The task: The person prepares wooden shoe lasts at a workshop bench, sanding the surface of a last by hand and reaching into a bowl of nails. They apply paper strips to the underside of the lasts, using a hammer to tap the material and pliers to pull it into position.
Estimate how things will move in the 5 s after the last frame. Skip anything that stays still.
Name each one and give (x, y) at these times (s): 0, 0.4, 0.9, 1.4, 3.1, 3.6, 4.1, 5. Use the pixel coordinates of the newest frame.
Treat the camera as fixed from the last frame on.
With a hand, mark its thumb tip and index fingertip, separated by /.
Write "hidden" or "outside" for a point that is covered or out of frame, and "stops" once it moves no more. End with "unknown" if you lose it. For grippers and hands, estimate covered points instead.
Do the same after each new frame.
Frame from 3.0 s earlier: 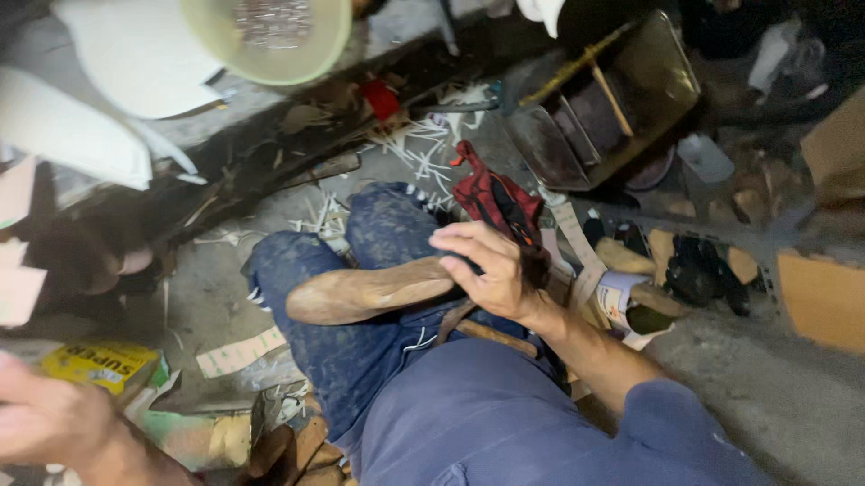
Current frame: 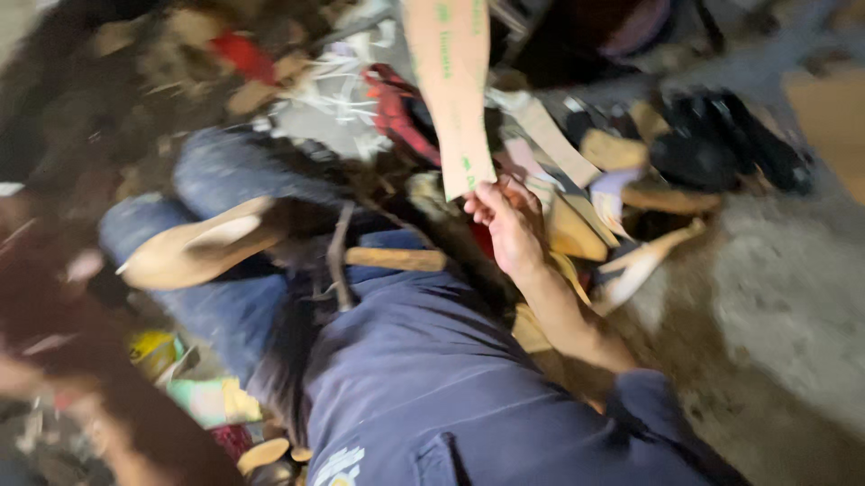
dark brown wooden shoe last: (203, 248) (221, 231) (169, 219) (67, 327) outside stops
light tan wooden shoe last: hidden hidden hidden hidden hidden hidden (34, 283) (79, 236)
pink insole board with green Duratex print: (453, 88) (69, 313) (87, 340) outside hidden (170, 313) stops
right hand: (478, 188)/(476, 193) (243, 259)/(209, 230) (210, 248)/(169, 191) (198, 335)/(143, 272) unknown

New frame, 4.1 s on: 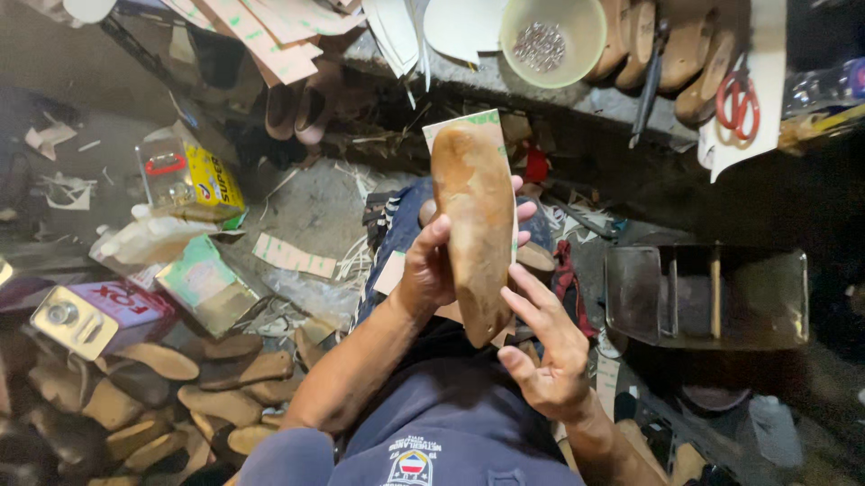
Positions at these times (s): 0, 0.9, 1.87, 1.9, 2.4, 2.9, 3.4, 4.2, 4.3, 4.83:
dark brown wooden shoe last: (532, 257) (532, 257) (532, 257) (532, 257) (497, 241) (480, 230) stops
light tan wooden shoe last: (476, 227) (496, 219) (494, 216) (478, 223) (435, 241) (304, 218) (373, 248) (411, 217) (412, 220) (394, 158)
pale insole board with faint green print: (469, 124) (469, 137) (459, 134) (452, 142) (393, 232) (281, 224) (355, 239) (432, 211) (433, 211) (382, 173)
black-handled pincer pliers: (649, 88) (649, 88) (649, 88) (649, 88) (649, 88) (649, 88) (653, 79) (485, 253) (478, 241) (539, 106)
left hand: (445, 217)/(498, 176) (437, 183)/(502, 167) (456, 216)/(498, 169) (449, 215)/(496, 178) (401, 225)/(436, 192) (251, 210)/(277, 180) (324, 218)/(358, 190) (423, 251)/(416, 193) (423, 255)/(416, 195) (378, 159)/(393, 160)
right hand: (497, 352)/(505, 291) (573, 291)/(549, 255) (517, 287)/(543, 238) (499, 297)/(510, 240) (544, 262)/(543, 236) (641, 201)/(645, 179) (637, 116)/(659, 85) (521, 307)/(518, 297) (520, 304)/(517, 288) (552, 180)/(540, 158)

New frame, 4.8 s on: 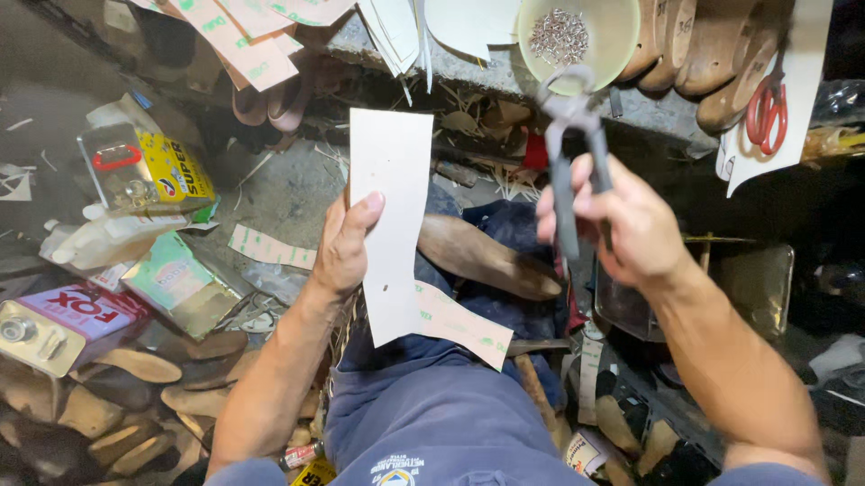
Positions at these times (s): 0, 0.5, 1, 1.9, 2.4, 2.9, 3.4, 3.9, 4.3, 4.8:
light tan wooden shoe last: (402, 200) (383, 136) (419, 141) (415, 204) (609, 222) (654, 215) (616, 254) (567, 266) (447, 290) (441, 323)
pink insole board with green Duratex print: (459, 324) (459, 324) (459, 324) (459, 324) (459, 324) (459, 324) (415, 309) (402, 326) (427, 310) (383, 290)
pale insole board with faint green print: (391, 223) (426, 168) (454, 155) (386, 211) (303, 219) (272, 286) (294, 279) stops
black-handled pincer pliers: (576, 155) (475, 271) (460, 289) (613, 158) (684, 98) stops
left hand: (384, 200)/(398, 191) (410, 159)/(409, 129) (433, 179)/(414, 119) (343, 167)/(404, 150) (268, 200)/(276, 139) (247, 282)/(231, 281) (383, 292)/(387, 296) (413, 345)/(437, 304) (393, 317)/(433, 254) (439, 366)/(463, 280)
right hand: (576, 220)/(562, 193) (521, 314)/(488, 300) (494, 323)/(483, 308) (646, 98)/(674, 55) (614, 291)/(565, 234) (672, 277)/(616, 228) (609, 334)/(603, 259) (560, 329)/(601, 265) (448, 361)/(487, 294) (449, 383)/(487, 319)

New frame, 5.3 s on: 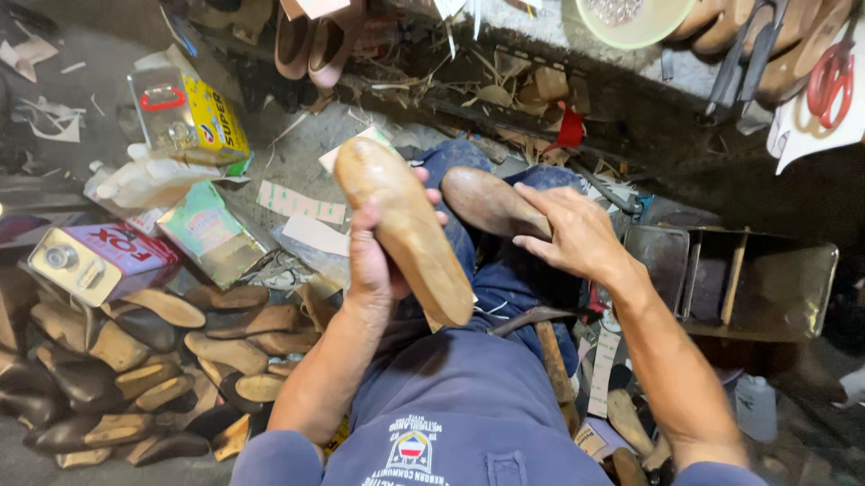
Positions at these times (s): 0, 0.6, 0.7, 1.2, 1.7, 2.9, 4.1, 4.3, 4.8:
dark brown wooden shoe last: (497, 207) (497, 114) (497, 96) outside stops
light tan wooden shoe last: (406, 229) (348, 171) (349, 167) (411, 216) (483, 247) hidden hidden hidden hidden
pink insole board with green Duratex print: (354, 151) (382, 237) (379, 234) (367, 113) (428, 191) (495, 179) (500, 178) stops
left hand: (374, 203)/(419, 171) (294, 131)/(342, 116) (289, 127)/(340, 113) (375, 213)/(419, 142) (477, 265)/(509, 186) (475, 195)/(538, 178) (494, 193)/(543, 173) (497, 195)/(541, 175) (503, 194)/(546, 175)
right hand: (522, 244)/(518, 188) (471, 4)/outside (470, 15)/outside (459, 333)/(482, 250) (523, 353)/(524, 272) outside (594, 95)/(590, 96) (547, 203)/(545, 203) (547, 203)/(548, 205)

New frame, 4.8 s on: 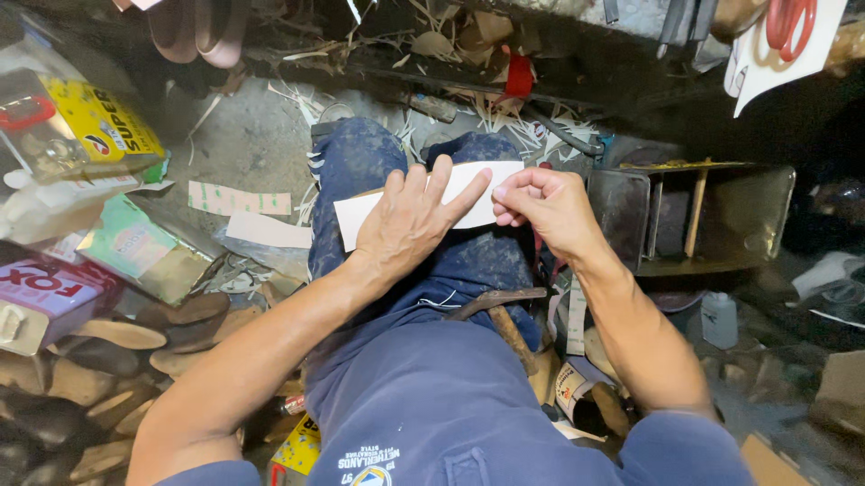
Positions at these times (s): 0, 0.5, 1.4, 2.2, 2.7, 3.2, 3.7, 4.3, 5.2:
light tan wooden shoe last: hidden hidden hidden hidden (419, 187) (422, 186) (425, 188) (435, 195) (425, 199)
pink insole board with green Duratex print: (432, 201) (432, 209) (440, 208) (447, 203) (434, 209) (439, 208) (434, 212) (445, 215) (437, 223)
wooden-handled hammer: (506, 324) (495, 316) (553, 227) (497, 311) (497, 311) (497, 311) (497, 311) (497, 311) (485, 310)
left hand: (445, 197)/(488, 172) (446, 201)/(482, 178) (458, 204)/(492, 177) (412, 222)/(378, 160) (381, 219)/(375, 194) (390, 219)/(380, 194) (394, 219)/(385, 193) (397, 227)/(395, 201) (390, 229)/(392, 201)
right hand: (498, 193)/(499, 193) (500, 322)/(522, 317) (541, 240)/(555, 223) outside outside unknown

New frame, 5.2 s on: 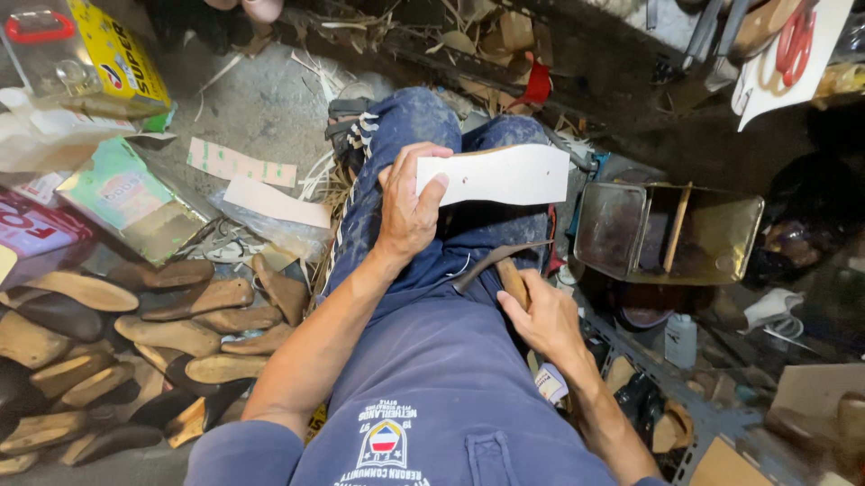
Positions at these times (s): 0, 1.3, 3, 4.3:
wooden-handled hammer: (511, 277) (521, 208) (576, 282) hidden
left hand: (447, 176)/(448, 151) (439, 170)/(453, 150) (252, 247)/(255, 242) (249, 176)/(233, 182)
right hand: (504, 293)/(521, 277) (502, 209)/(510, 214) outside unknown

